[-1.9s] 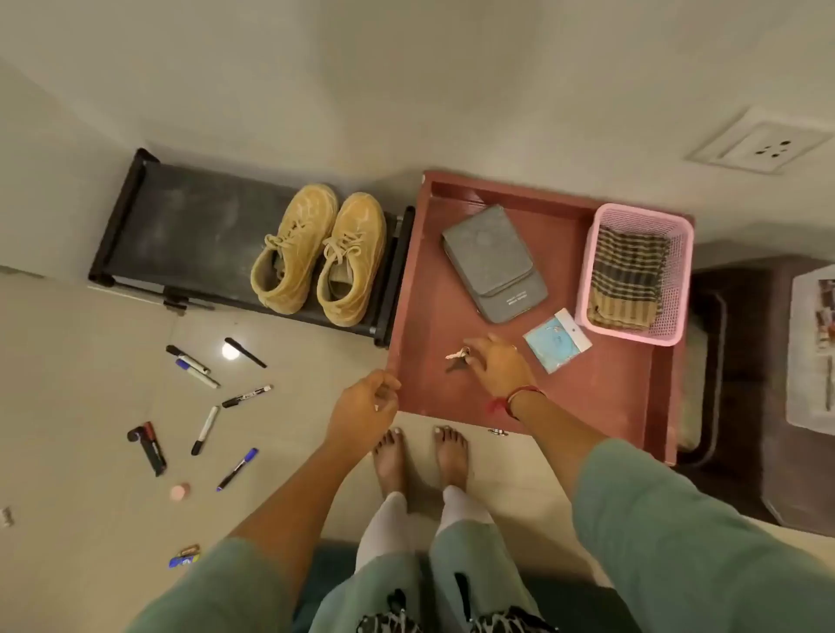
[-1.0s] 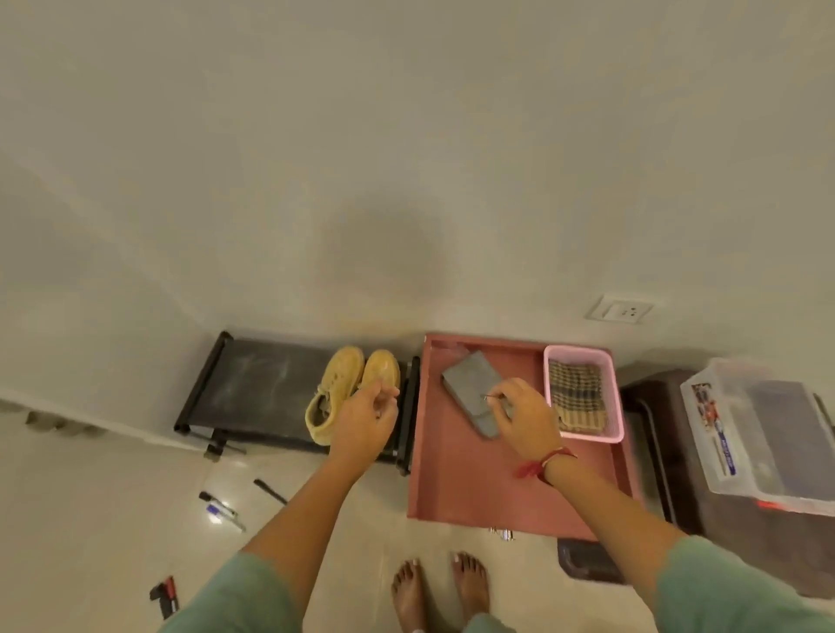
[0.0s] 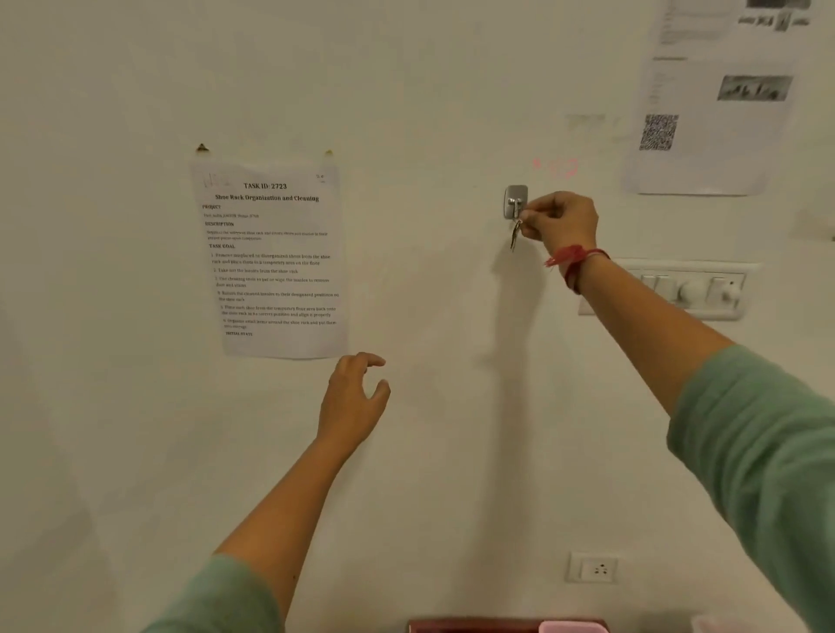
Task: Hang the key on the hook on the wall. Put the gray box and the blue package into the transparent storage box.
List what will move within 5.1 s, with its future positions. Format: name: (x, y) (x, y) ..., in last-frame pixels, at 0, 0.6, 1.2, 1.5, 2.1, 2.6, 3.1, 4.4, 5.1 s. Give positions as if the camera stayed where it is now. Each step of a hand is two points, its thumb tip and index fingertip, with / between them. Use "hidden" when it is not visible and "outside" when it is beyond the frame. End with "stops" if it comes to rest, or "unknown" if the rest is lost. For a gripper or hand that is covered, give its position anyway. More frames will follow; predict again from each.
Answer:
left hand: (384, 381)/(384, 362) (378, 381)/(378, 361) (427, 427)/(431, 408) (443, 566)/(446, 544) outside outside outside outside outside
right hand: (525, 221)/(530, 213) (519, 229)/(527, 222) (538, 315)/(539, 316) (522, 495)/(524, 494) outside outside outside outside outside

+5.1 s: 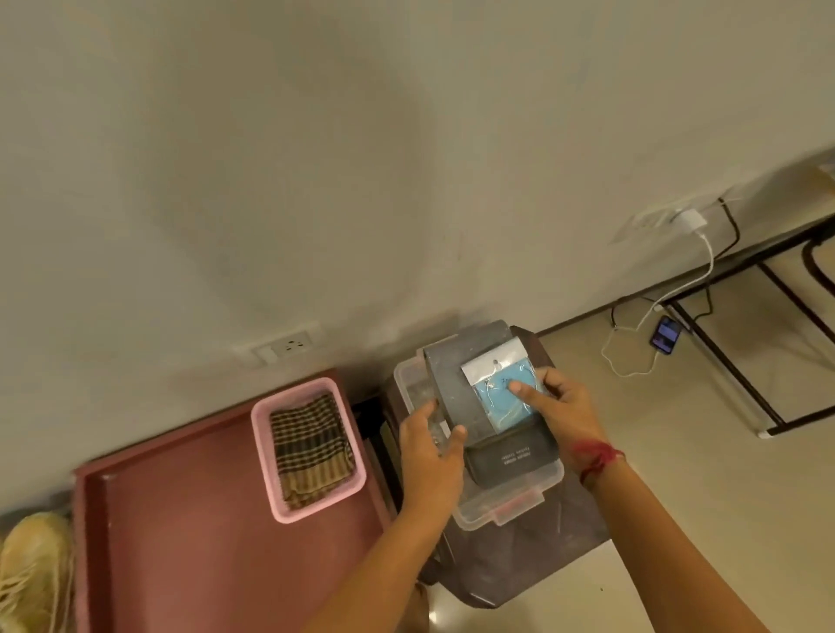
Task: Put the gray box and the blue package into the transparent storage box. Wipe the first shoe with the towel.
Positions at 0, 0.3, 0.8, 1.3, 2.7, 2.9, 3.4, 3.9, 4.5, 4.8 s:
flat gray box: (487, 406) (483, 425) (457, 424) (457, 433) (457, 433) (457, 433) hidden hidden hidden hidden
blue package with white header: (504, 386) (479, 405) (459, 402) (460, 401) (434, 405) (434, 405) (434, 405) hidden hidden hidden
checked towel: (312, 449) (312, 449) (312, 449) (312, 449) (319, 435) (318, 431) (173, 551) (133, 622) outside outside
yellow sneaker: (35, 578) (35, 578) (35, 578) (35, 578) (35, 578) (35, 578) (35, 578) (35, 578) (38, 623) outside
left hand: (461, 424)/(438, 395) (434, 434)/(387, 392) (436, 437)/(399, 385) (433, 436)/(396, 387) (157, 562)/(141, 537) (120, 581)/(103, 556) outside outside outside outside
right hand: (512, 387)/(512, 385) (485, 404)/(491, 405) (463, 399)/(476, 399) (465, 442)/(448, 398) (294, 458)/(277, 426) (298, 460)/(279, 427) (174, 549)/(154, 513) (110, 613)/(120, 586) outside outside

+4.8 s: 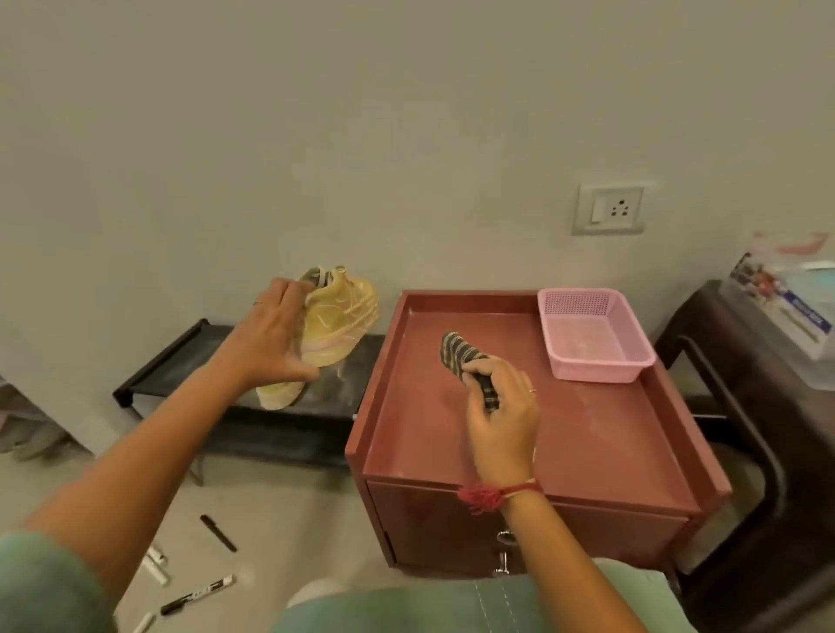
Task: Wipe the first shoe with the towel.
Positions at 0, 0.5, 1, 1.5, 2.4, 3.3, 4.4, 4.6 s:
checked towel: (467, 365) (550, 365) (515, 345) (427, 369) (422, 374) (412, 385) (407, 393) (442, 388)
yellow sneaker: (333, 317) (429, 386) (425, 382) (413, 400) (407, 405) (381, 408) (390, 419) (394, 417)
left hand: (321, 372)/(313, 293) (421, 435)/(426, 330) (431, 428)/(408, 348) (425, 435)/(402, 342) (415, 445)/(391, 350) (386, 461)/(354, 372) (368, 471)/(354, 387) (366, 479)/(358, 389)
right hand: (468, 377)/(465, 368) (548, 369)/(546, 350) (510, 345)/(493, 315) (439, 392)/(408, 377) (437, 391)/(397, 368) (421, 413)/(392, 393) (409, 416)/(374, 398) (455, 387)/(421, 356)

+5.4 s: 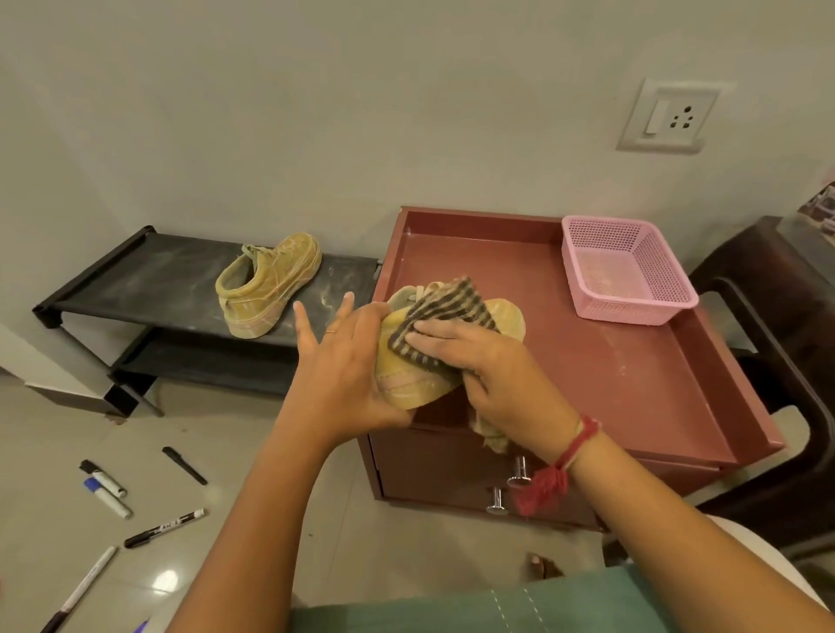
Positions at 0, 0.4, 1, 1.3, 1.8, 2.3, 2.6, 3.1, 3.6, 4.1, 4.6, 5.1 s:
checked towel: (446, 326) (485, 333) (506, 332) (506, 333) (501, 331) (519, 364) (536, 374) (552, 351) (538, 358) (514, 353) (469, 325) (505, 327)
left hand: (417, 409)/(392, 316) (416, 405)/(390, 314) (420, 402)/(393, 308) (414, 405)/(391, 309) (422, 417)/(418, 311) (417, 405)/(419, 319) (420, 402)/(414, 315) (396, 401)/(410, 310) (375, 384)/(397, 306) (389, 395)/(410, 309) (407, 370)/(392, 341) (408, 368)/(389, 347)
right hand: (466, 359)/(413, 333) (498, 344)/(451, 313) (520, 357)/(472, 329) (525, 355)/(479, 323) (529, 344)/(477, 308) (536, 341)/(494, 317) (554, 347)/(509, 322) (565, 350)/(516, 323) (550, 347)/(514, 323) (530, 346)/(489, 309) (497, 341)/(456, 298) (514, 343)/(486, 306)

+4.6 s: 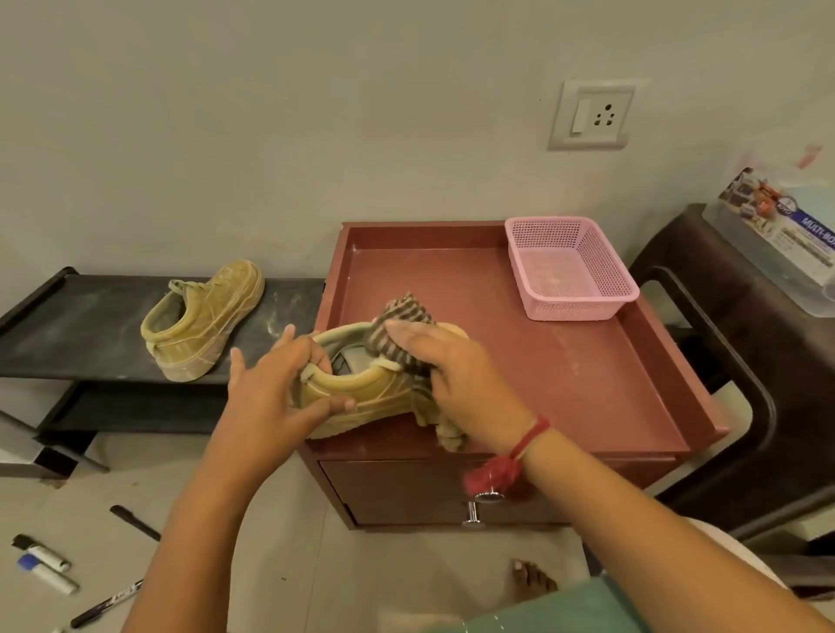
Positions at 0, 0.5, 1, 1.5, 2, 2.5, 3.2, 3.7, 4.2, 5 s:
checked towel: (411, 346) (452, 341) (498, 332) (451, 340) (477, 343) (478, 343) (484, 349) (494, 370) (491, 367) (499, 354)
yellow sneaker: (374, 378) (378, 374) (382, 374) (376, 374) (377, 373) (380, 377) (388, 374) (385, 374) (389, 368) (397, 370)
left hand: (348, 404)/(326, 376) (349, 402)/(323, 383) (349, 400)/(324, 378) (352, 396)/(327, 375) (351, 389)/(324, 371) (351, 404)/(320, 379) (334, 388)/(323, 363) (341, 387)/(321, 360) (361, 389)/(343, 353) (390, 367)/(391, 337)
right hand: (441, 360)/(394, 320) (463, 357)/(431, 321) (520, 327)/(491, 281) (463, 361)/(426, 335) (469, 359)/(429, 337) (482, 350)/(455, 338) (446, 363)/(417, 351) (451, 374)/(427, 365) (452, 375)/(439, 368) (478, 336)/(465, 333)

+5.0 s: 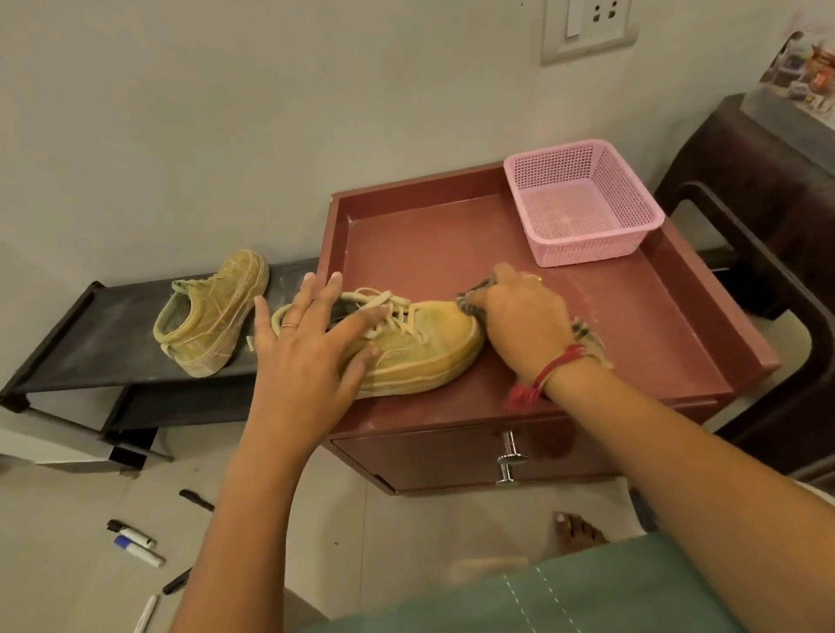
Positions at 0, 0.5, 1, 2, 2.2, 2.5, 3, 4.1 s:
checked towel: (502, 311) (443, 327) (495, 332) (497, 325) (497, 304) (532, 320) (535, 334) (535, 309)
left hand: (377, 342)/(378, 309) (348, 340)/(373, 316) (350, 343)/(373, 321) (352, 343)/(376, 319) (353, 346)/(377, 321) stops
right hand: (476, 294)/(464, 293) (443, 375)/(416, 348) (482, 303)/(472, 297) (476, 313)/(455, 304) (494, 283)/(466, 268) (476, 309)/(453, 286) (497, 346)/(469, 297) (470, 299)/(461, 291)

